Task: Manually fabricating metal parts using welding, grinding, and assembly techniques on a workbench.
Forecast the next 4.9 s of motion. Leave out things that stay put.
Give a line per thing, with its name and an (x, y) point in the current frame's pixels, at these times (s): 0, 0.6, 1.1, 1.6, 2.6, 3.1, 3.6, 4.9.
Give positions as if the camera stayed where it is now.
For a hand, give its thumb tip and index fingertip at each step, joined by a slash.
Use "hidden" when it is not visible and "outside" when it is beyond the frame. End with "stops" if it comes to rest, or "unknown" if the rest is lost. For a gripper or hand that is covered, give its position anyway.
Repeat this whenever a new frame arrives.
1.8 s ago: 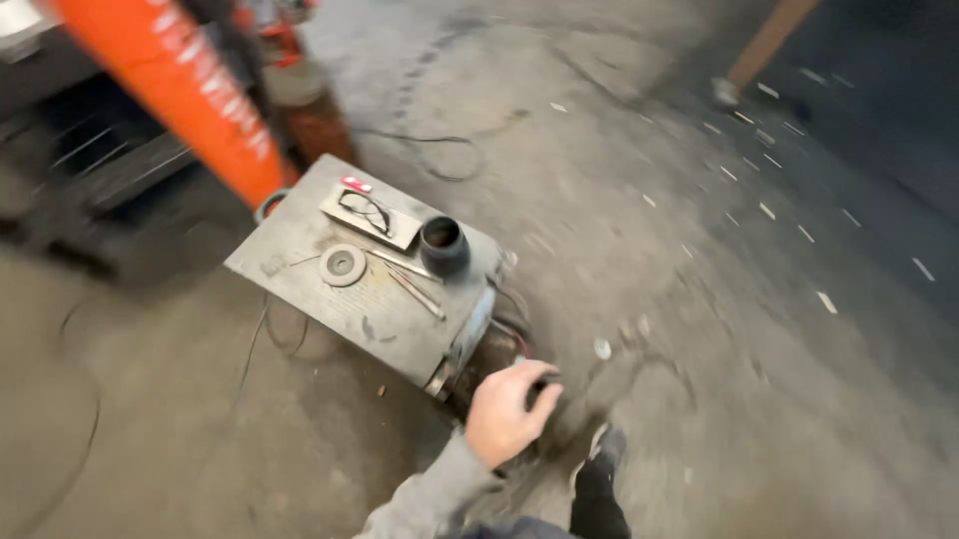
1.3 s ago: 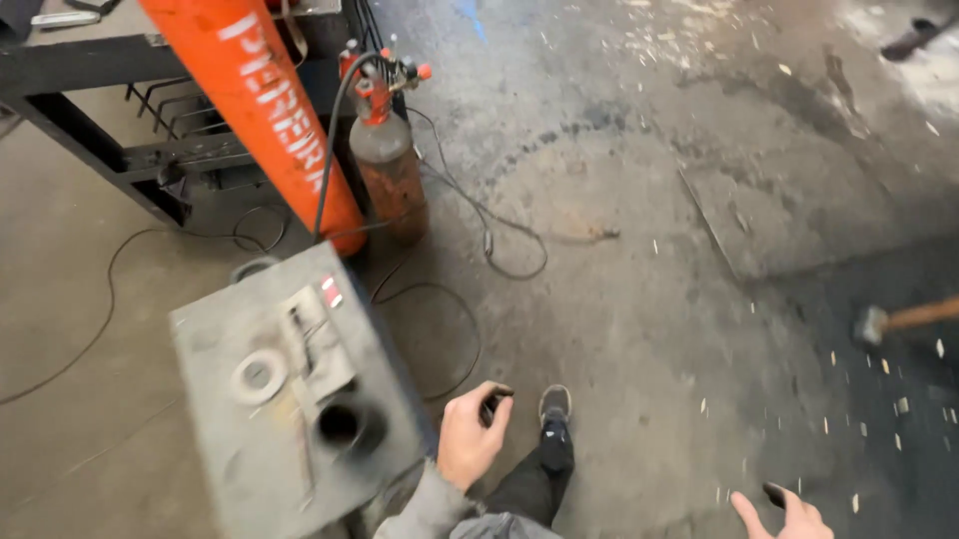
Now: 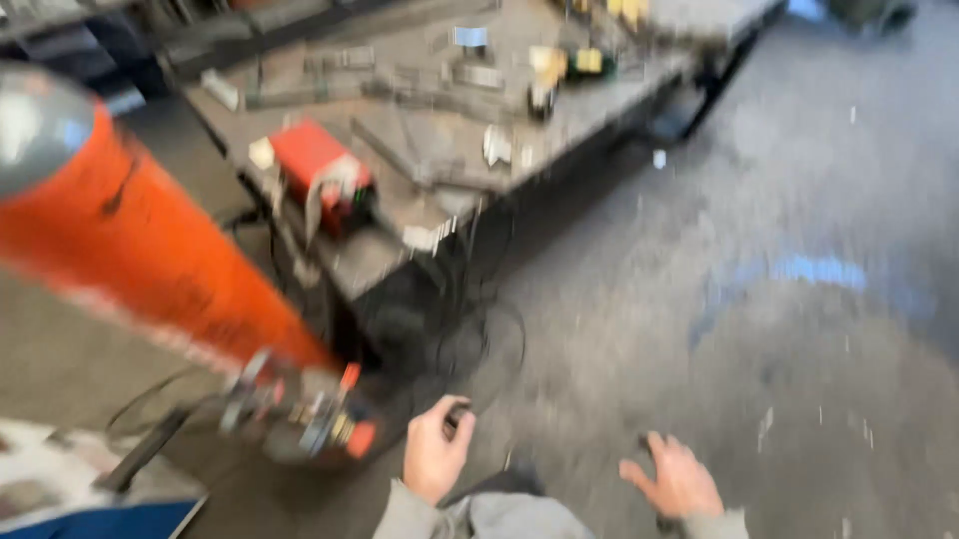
small dark metal block: (453, 421) (481, 253) (517, 224) (498, 188) (447, 156) hidden hidden (500, 179)
long thin steel rod: hidden hidden hidden (496, 52) (335, 106) (337, 64) (339, 50) (447, 127)
welding electrode holder: (458, 183) (458, 183) (458, 183) (458, 183) (456, 195) (554, 132) (542, 142) (544, 108)
left hand: (467, 410)/(462, 400) (493, 241)/(485, 242) (517, 211)/(509, 216) (508, 177)/(502, 182) (444, 145)/(440, 148) (449, 136)/(445, 146) (450, 132)/(448, 141) (510, 153)/(497, 164)
right hand: (620, 464)/(645, 439) (570, 179)/(574, 162) (504, 140)/(514, 136) (549, 46)/(555, 67) (483, 208)/(482, 190) (568, 153)/(572, 134) (551, 157)/(564, 142) (506, 180)/(507, 188)

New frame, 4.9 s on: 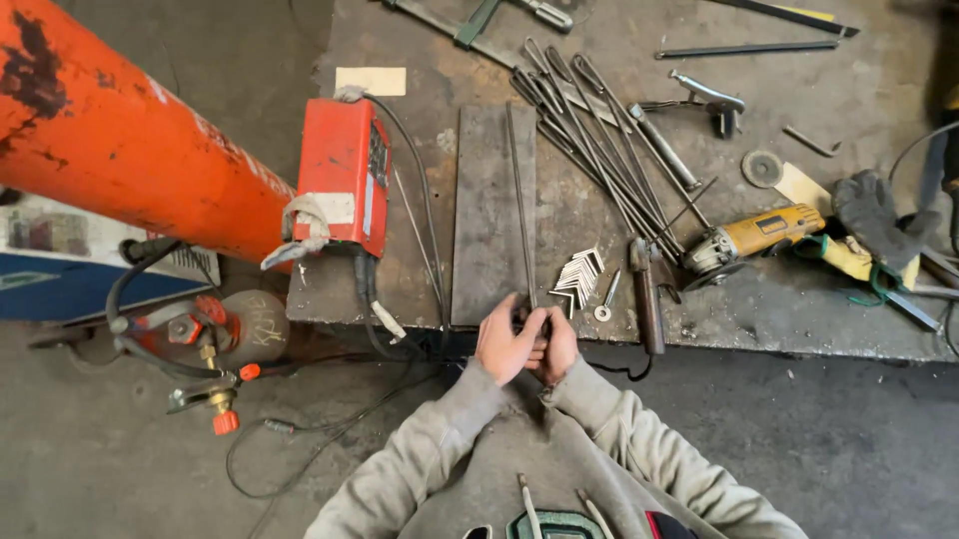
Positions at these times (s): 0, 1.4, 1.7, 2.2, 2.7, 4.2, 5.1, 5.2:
small dark metal block: (521, 316) (545, 273) (510, 240) (493, 236) stops
long thin steel rod: (520, 207) (493, 214) (492, 210) stops
left hand: (540, 312)/(527, 302) (492, 309)/(475, 296) (492, 307)/(476, 292) (492, 308)/(477, 292) stops
right hand: (545, 308)/(532, 323) (535, 279)/(555, 273) (505, 254)/(522, 238) (495, 251)/(504, 228) stops

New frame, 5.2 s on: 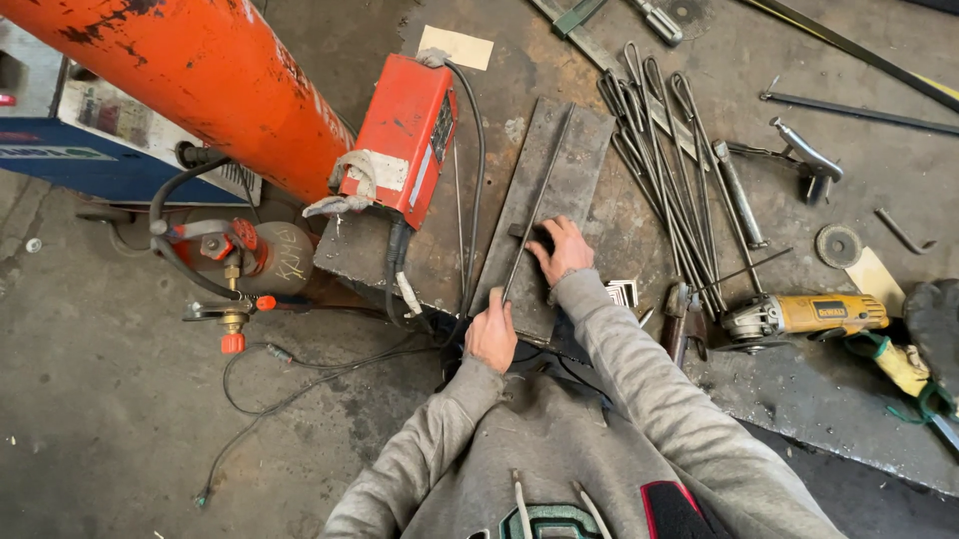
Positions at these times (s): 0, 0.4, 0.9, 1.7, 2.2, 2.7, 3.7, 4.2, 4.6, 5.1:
long thin steel rod: (536, 204) (530, 204) (539, 199) (537, 199) (542, 200) (547, 193) (548, 168) (549, 175) (547, 179) (545, 197)
left hand: (509, 304)/(501, 292) (508, 302)/(501, 290) (510, 302)/(502, 292) (511, 303)/(502, 293) (514, 302)/(505, 291) (523, 293)/(511, 289) (526, 245)/(514, 243) (525, 248)/(512, 243) (524, 247)/(511, 246) (523, 260)/(512, 251)
right hand: (527, 244)/(538, 226) (526, 244)/(537, 227) (528, 244)/(539, 224) (532, 238)/(538, 221) (532, 232)/(542, 221) (532, 232)/(542, 224) (561, 277)/(564, 267) (557, 302)/(563, 293) (558, 302)/(563, 294) (532, 253)/(540, 228)

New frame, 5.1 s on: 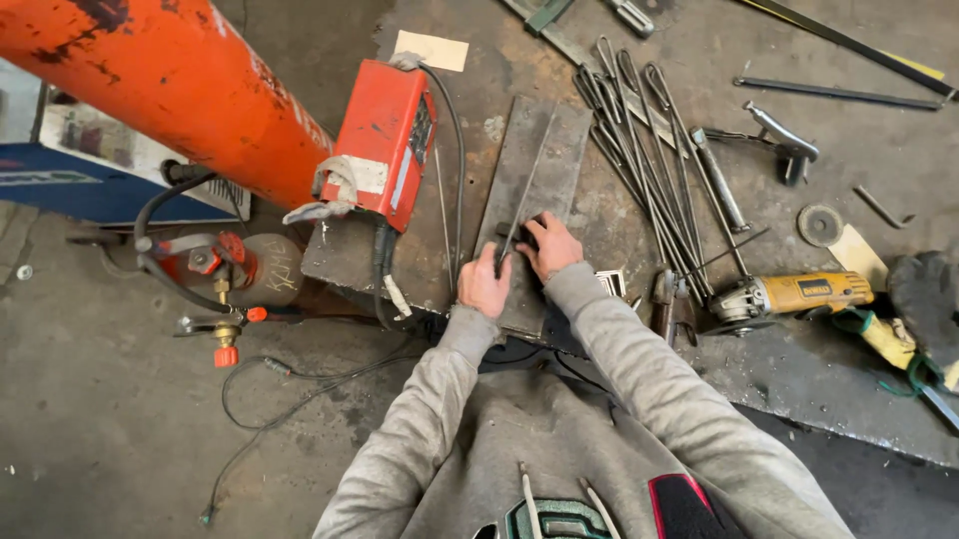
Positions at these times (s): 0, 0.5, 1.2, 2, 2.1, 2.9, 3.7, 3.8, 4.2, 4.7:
long thin steel rod: (526, 192) (525, 187) (523, 187) (522, 195) (522, 195) (524, 192) (524, 190) (526, 191) (524, 192) (507, 195)
welding electrode holder: (664, 308) (664, 308) (664, 308) (664, 308) (664, 308) (671, 318) (670, 315) (672, 317) (696, 336) (624, 355)
left hand: (508, 255)/(497, 248) (515, 252)/(504, 248) (514, 250)/(505, 246) (507, 291)/(496, 287) (507, 290)/(497, 287) (501, 290)/(495, 283) (504, 290)/(496, 283) (504, 290)/(495, 284) (499, 291)/(491, 282) (492, 293)/(483, 284)
right hand: (518, 249)/(524, 224) (521, 252)/(525, 226) (514, 228)/(526, 221) (513, 228)/(520, 227) (513, 228)/(521, 227) (644, 343)/(686, 317) (642, 348)/(687, 312) (645, 348)/(688, 310) (684, 365)/(713, 326) (624, 363)/(620, 373)

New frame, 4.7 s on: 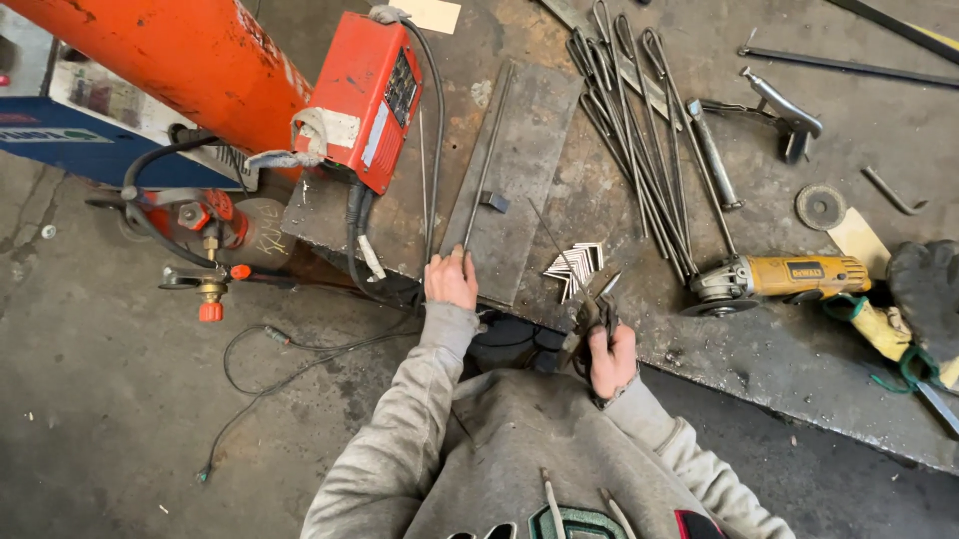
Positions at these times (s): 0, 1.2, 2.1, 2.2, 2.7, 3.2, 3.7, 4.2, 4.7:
long thin steel rod: (487, 157) (503, 156) stops
welding electrode holder: (595, 322) (580, 317) (572, 312) (573, 312) (564, 307) (562, 306) stops
right hand: (597, 331)/(594, 342) (578, 324)/(575, 341) (571, 320)/(568, 336) (571, 320)/(567, 335) (558, 314)/(562, 328) (556, 311)/(561, 322) (553, 310)/(557, 320) stops

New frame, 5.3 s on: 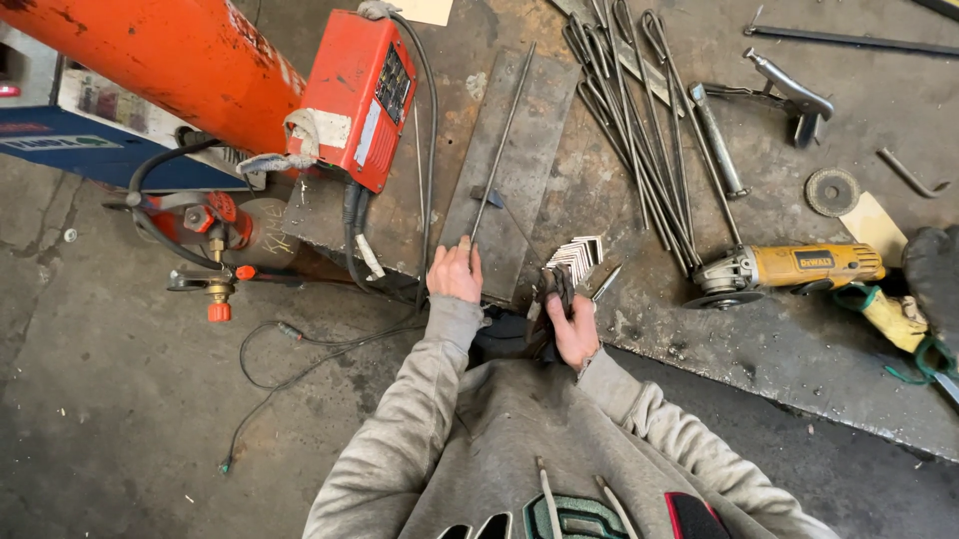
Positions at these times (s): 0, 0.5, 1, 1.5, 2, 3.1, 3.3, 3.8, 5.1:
long thin steel rod: (503, 142) (501, 144) (502, 145) (502, 142) (500, 142) (492, 121) (491, 119) (505, 140) (491, 131)
welding electrode holder: (556, 293) (554, 293) (553, 292) (551, 292) (556, 292) (595, 269) (584, 262) (593, 276) (635, 297)
right hand: (552, 300)/(556, 308) (549, 299)/(554, 309) (548, 298)/(548, 307) (541, 296)/(550, 296) (544, 301)/(550, 291) (575, 284)/(611, 267) (566, 280)/(608, 259) (575, 294)/(617, 268) (629, 319)/(655, 279)

